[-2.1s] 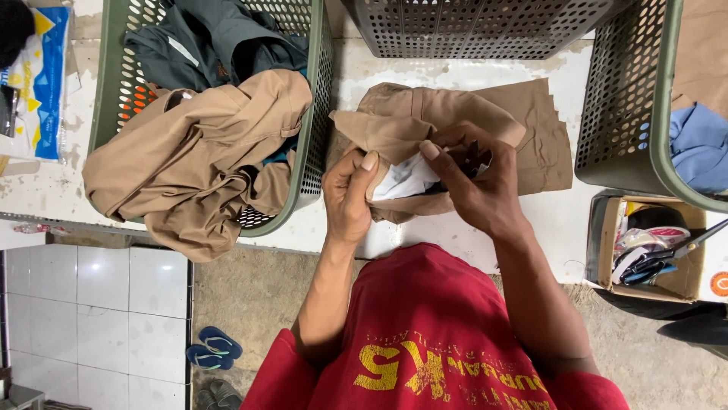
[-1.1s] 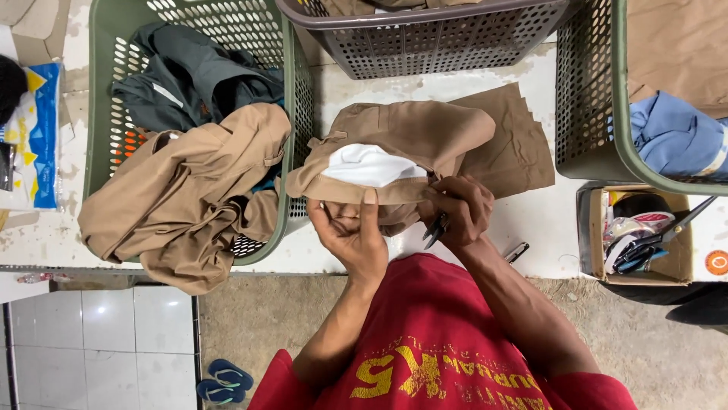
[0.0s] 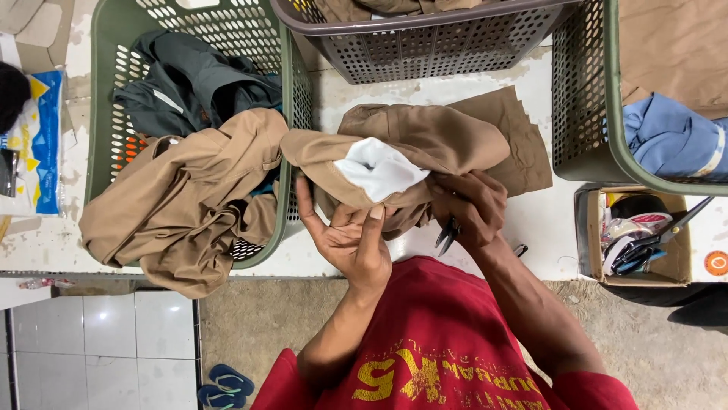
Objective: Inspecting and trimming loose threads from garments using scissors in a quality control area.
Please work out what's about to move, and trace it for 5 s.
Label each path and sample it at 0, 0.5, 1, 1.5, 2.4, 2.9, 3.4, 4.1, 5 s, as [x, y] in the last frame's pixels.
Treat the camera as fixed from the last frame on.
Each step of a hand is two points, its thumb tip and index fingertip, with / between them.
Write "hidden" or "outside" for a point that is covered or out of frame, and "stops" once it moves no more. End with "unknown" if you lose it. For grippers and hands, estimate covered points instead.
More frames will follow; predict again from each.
tan trousers with white pocket lining: [415, 154] [417, 154] [418, 163] [425, 172] [424, 184] [405, 199] [396, 198] [403, 191] [404, 210]
small black thread snips: [448, 235] [450, 220] [441, 221] [457, 236] [444, 264] [467, 174] [419, 169] [415, 206] [436, 167]
left hand: [379, 208]/[303, 185] [372, 204]/[357, 191] [323, 172]/[316, 175] [376, 206]/[376, 194] [356, 157]/[357, 155] [361, 203]/[344, 202] [320, 182]/[344, 177] [367, 205]/[365, 183] [352, 179]/[351, 193]
right hand: [436, 188]/[431, 193] [416, 199]/[423, 183] [416, 227]/[442, 230] [425, 247]/[441, 246] [436, 274]/[435, 268] [422, 176]/[430, 163] [414, 173]/[413, 164] [401, 209]/[406, 196] [422, 170]/[431, 188]

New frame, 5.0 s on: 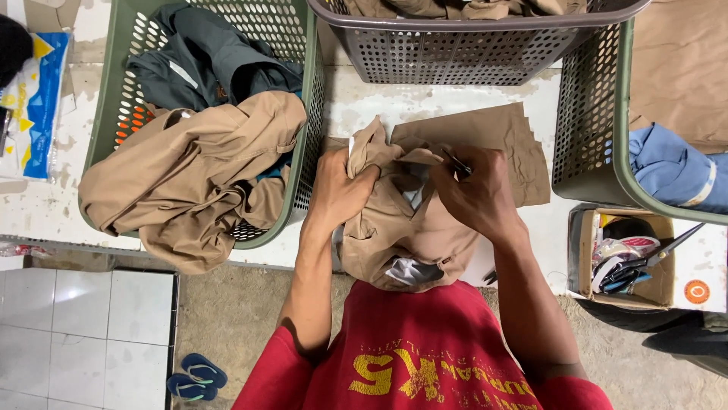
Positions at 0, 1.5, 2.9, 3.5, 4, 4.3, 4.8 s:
tan trousers with white pocket lining: [421, 205] [430, 202] [423, 191] [423, 197] [427, 200] [429, 191] [435, 168]
small black thread snips: [457, 165] [448, 148] [471, 192] [456, 184] [466, 155] [485, 143] [544, 119]
left hand: [371, 169]/[370, 183] [402, 174]/[386, 183] [390, 174]/[381, 174] [423, 178]/[417, 171] [395, 197]/[390, 155] [388, 203]/[387, 151] [387, 145]/[385, 128]
right hand: [443, 167]/[450, 185] [421, 168]/[421, 176] [440, 164]/[443, 160] [421, 164]/[427, 157] [427, 172]/[425, 161] [441, 147]/[450, 160] [481, 97]/[487, 115]

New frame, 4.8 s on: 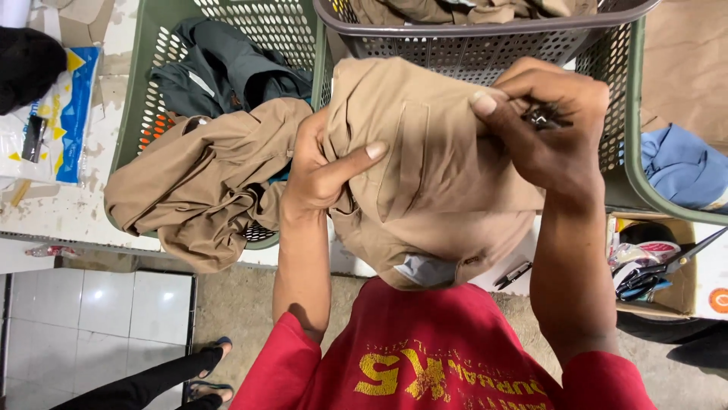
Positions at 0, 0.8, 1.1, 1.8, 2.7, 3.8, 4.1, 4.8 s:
tan trousers with white pocket lining: [432, 165] [433, 183] [427, 180] [433, 180] [423, 176] [409, 171] [413, 172] [440, 159]
small black thread snips: [539, 116] [486, 153] [454, 183] [448, 216] [492, 201] [460, 162] [456, 162] [484, 175]
left hand: [385, 144]/[383, 127] [382, 148]/[381, 140] [411, 145]/[402, 114] [389, 159]/[392, 143] [397, 148]/[375, 180] [382, 160]/[387, 138] [386, 163]/[394, 154] [424, 170]/[430, 171]
right hand: [477, 96]/[484, 113] [450, 164]/[464, 159] [428, 199]/[432, 189] [424, 220]/[424, 210] [446, 189]/[453, 184] [416, 144]/[410, 146] [410, 145]/[404, 148] [463, 169]/[456, 143]

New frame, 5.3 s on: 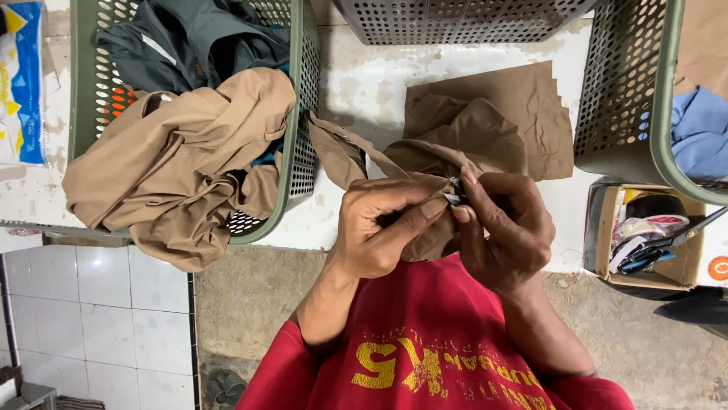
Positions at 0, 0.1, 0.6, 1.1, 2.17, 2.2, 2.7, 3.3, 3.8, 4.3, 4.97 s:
small black thread snips: [464, 199] [463, 199] [468, 202] [470, 206] [470, 203] [470, 203] [474, 211] [475, 209] stops
left hand: [445, 199]/[452, 208] [446, 200]/[452, 210] [447, 206]/[450, 222] [448, 209]/[451, 225] [439, 208]/[447, 214] stops
right hand: [459, 202]/[460, 175] [458, 201]/[458, 177] [458, 203]/[462, 181] [457, 203]/[461, 188] [463, 208]/[469, 187] [464, 207]/[469, 187] [461, 205]/[465, 188] stops

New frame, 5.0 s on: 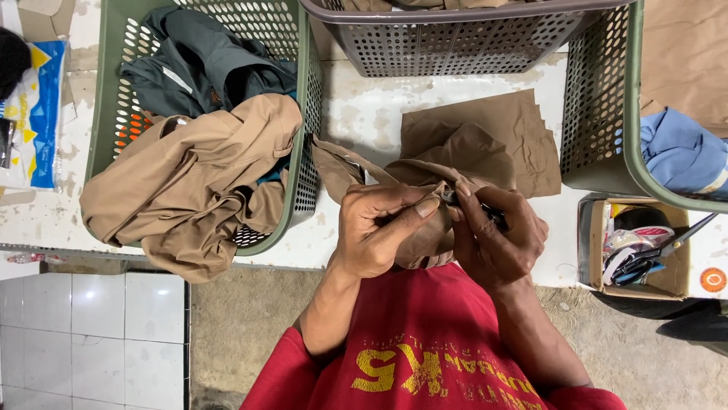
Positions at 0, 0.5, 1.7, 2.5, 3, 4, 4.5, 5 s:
tan trousers with white pocket lining: [444, 166] [442, 165] [443, 168] [444, 165] [441, 167] [442, 165] [443, 165] [435, 186]
small black thread snips: [471, 206] [474, 206] [472, 199] [473, 197] [471, 200] [472, 198] [473, 196] [483, 192]
left hand: [432, 204]/[438, 208] [434, 203]/[439, 210] [435, 203]/[439, 212] [432, 201]/[435, 212] [431, 204]/[430, 211] [435, 201]/[435, 208] [434, 198]/[434, 206] [411, 191]/[419, 188]
right hand: [456, 204]/[455, 192] [458, 204]/[457, 192] [462, 199]/[454, 188] [463, 198]/[452, 184] [460, 201]/[448, 187] [460, 197]/[451, 187] [462, 195]/[453, 182] [443, 201]/[437, 164]

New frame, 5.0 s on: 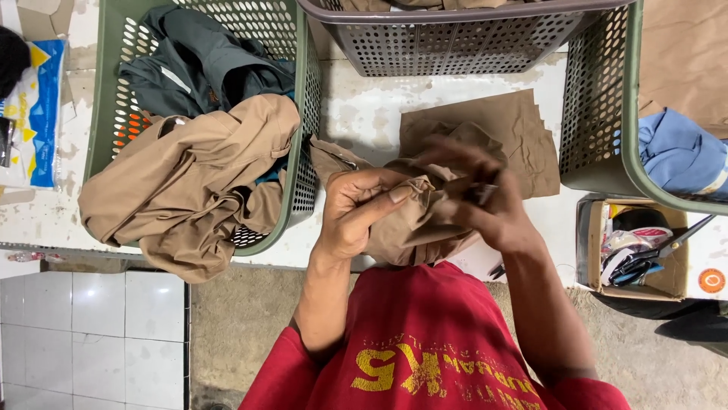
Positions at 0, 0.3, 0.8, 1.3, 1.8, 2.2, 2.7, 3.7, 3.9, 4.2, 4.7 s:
tan trousers with white pocket lining: [432, 188] [419, 185] [419, 192] [417, 190] [414, 200] [407, 196] [409, 196] [410, 137] [412, 178] [401, 188] [400, 150]
small black thread snips: [480, 194] [470, 194] [468, 203] [476, 203] [452, 190] [444, 195] [446, 239] [474, 261] [452, 214] [427, 161] [606, 221]
left hand: [409, 193]/[416, 190] [398, 199]/[398, 188] [390, 194]/[397, 181] [389, 195]/[393, 172] [370, 194]/[360, 166] [341, 171]/[385, 184] [382, 170]/[392, 157] [253, 33]/[259, 26] [305, 124]/[322, 100] [298, 155]/[303, 137] [222, 126]/[235, 95]
right hand: [440, 203]/[435, 166] [410, 209]/[407, 177] [428, 176]/[423, 180] [427, 179]/[420, 192] [416, 188]/[418, 178] [415, 185]/[408, 184] [423, 209]/[418, 207] [465, 253]/[462, 241] [443, 219]/[446, 228] [410, 161]/[417, 162] [600, 197]/[602, 200]

